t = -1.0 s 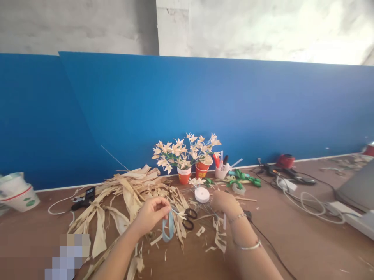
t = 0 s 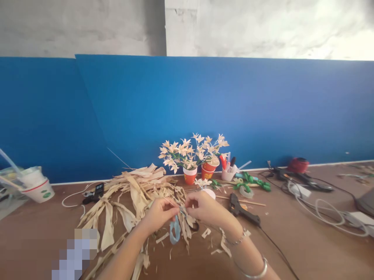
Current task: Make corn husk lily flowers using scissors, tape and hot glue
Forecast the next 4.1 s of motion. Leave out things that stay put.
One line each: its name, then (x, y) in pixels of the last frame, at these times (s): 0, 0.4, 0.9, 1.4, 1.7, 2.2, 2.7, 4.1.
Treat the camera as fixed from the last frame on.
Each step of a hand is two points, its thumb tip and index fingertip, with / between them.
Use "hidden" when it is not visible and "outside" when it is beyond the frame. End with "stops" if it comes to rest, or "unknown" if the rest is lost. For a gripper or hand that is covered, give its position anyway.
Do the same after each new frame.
corn husk lily sprig on wire stem: (182, 210) (182, 211) (178, 204) (178, 200) (175, 202) (176, 203) (178, 209) (176, 205)
light blue ribbon tape: (175, 231) (175, 231) (172, 224) (172, 224) (173, 226) stops
left hand: (180, 211)/(178, 211) (181, 211)/(179, 211) (172, 200)/(170, 203) (173, 197)/(171, 201) (174, 198)/(173, 202) (174, 200)/(175, 201) (177, 207)/(176, 209) (176, 204)/(175, 204)
right hand: (192, 211)/(187, 212) (191, 212)/(186, 214) (203, 210)/(195, 209) (196, 193)/(190, 190) (179, 202)/(174, 202) (179, 200)/(176, 205) (180, 212)/(178, 214) (182, 204)/(179, 209)

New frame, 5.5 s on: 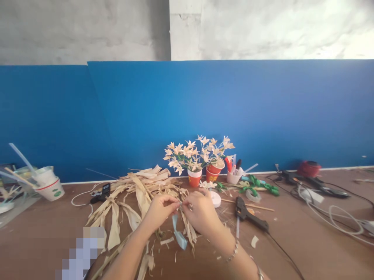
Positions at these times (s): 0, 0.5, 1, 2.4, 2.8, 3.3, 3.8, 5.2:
corn husk lily sprig on wire stem: (182, 205) (183, 213) (182, 212) (191, 218) (192, 218) (190, 215) (189, 213) (180, 207)
light blue ribbon tape: (179, 233) (180, 236) (177, 236) (178, 239) (179, 239) (180, 250) (174, 236) (172, 237)
single corn husk lily: (205, 184) (205, 184) (205, 184) (205, 184) (215, 183) (199, 195) (198, 212) hidden
left hand: (180, 204)/(180, 205) (183, 209)/(181, 213) (180, 209)/(179, 210) (183, 208)/(182, 212) (185, 208)/(182, 210) (182, 204)/(179, 207) stops
right hand: (186, 205)/(183, 210) (185, 215)/(183, 214) (185, 214)/(185, 218) (210, 191)/(209, 194) (214, 186)/(213, 188) (184, 200)/(182, 201) (184, 210)/(178, 205) (183, 204)/(180, 207)

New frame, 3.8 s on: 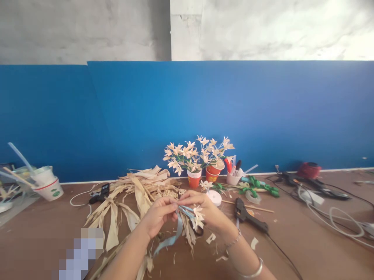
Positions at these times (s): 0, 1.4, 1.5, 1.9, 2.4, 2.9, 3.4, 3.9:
corn husk lily sprig on wire stem: (189, 214) (180, 208) (180, 207) (185, 220) (180, 208) (184, 222) (183, 218) (180, 210)
light blue ribbon tape: (174, 237) (171, 238) (171, 237) (170, 239) (168, 236) stops
right hand: (183, 211)/(177, 206) (183, 205)/(180, 208) (183, 206)/(180, 208) (181, 214)/(181, 214) (183, 206)/(181, 211) (180, 217)/(179, 215) (182, 215)/(181, 218) (182, 210)/(180, 210)

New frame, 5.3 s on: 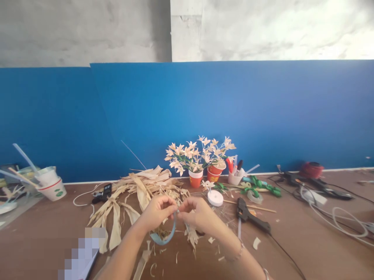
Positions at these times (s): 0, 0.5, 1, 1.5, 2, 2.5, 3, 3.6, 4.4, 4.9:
corn husk lily sprig on wire stem: (183, 218) (183, 212) (188, 218) (183, 216) (187, 227) (191, 220) (190, 219) (190, 224) (187, 220) (183, 211)
light blue ribbon tape: (166, 240) (168, 238) (171, 235) (170, 235) (171, 244) (171, 242) (176, 245) (177, 244) (176, 243) (175, 241)
single corn husk lily: (208, 185) (208, 185) (208, 185) (208, 185) (208, 185) (208, 185) (207, 189) (195, 220) hidden hidden
right hand: (181, 216)/(181, 215) (185, 209)/(183, 212) (183, 212)/(184, 217) (182, 212)/(183, 215) (184, 211)/(186, 221) (212, 193)/(211, 198) (194, 194)/(192, 193) (184, 215)/(178, 208) (188, 212)/(185, 215) (187, 209)/(184, 211)

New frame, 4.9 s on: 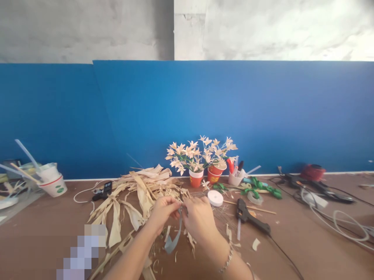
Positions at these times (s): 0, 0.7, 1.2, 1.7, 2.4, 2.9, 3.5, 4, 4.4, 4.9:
right hand: (187, 208)/(184, 210) (185, 205)/(185, 212) (193, 196)/(187, 197) (184, 205)/(182, 201) (189, 206)/(186, 208) (187, 202)/(185, 208) (188, 205)/(187, 211) (190, 204)/(190, 215) (189, 206)/(187, 204) (191, 208)/(190, 213)

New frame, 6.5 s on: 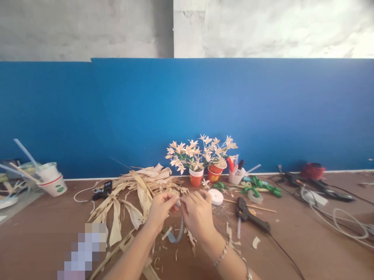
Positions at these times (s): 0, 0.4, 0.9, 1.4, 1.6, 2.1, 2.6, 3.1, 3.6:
corn husk lily sprig on wire stem: (180, 205) (183, 209) (182, 208) (183, 212) (187, 220) (189, 224) (184, 216) (183, 209) (189, 224)
light blue ribbon tape: (178, 234) (177, 233) (175, 232) (176, 233) (176, 233) (172, 232) (172, 234) (174, 225) (177, 221)
left hand: (180, 197)/(178, 202) (180, 201)/(178, 203) (182, 200)/(178, 205) (181, 204)/(177, 204) (182, 208)/(178, 209) (182, 210)/(176, 212) (182, 213)/(178, 210) (183, 205)/(179, 205) (181, 205)/(177, 208)
right hand: (184, 200)/(181, 205) (183, 207)/(182, 208) (185, 206)/(182, 203) (185, 207)/(181, 212) (183, 214)/(182, 216) (183, 216)/(181, 220) (183, 209)/(182, 214) (185, 203)/(183, 208) (180, 210)/(183, 217)

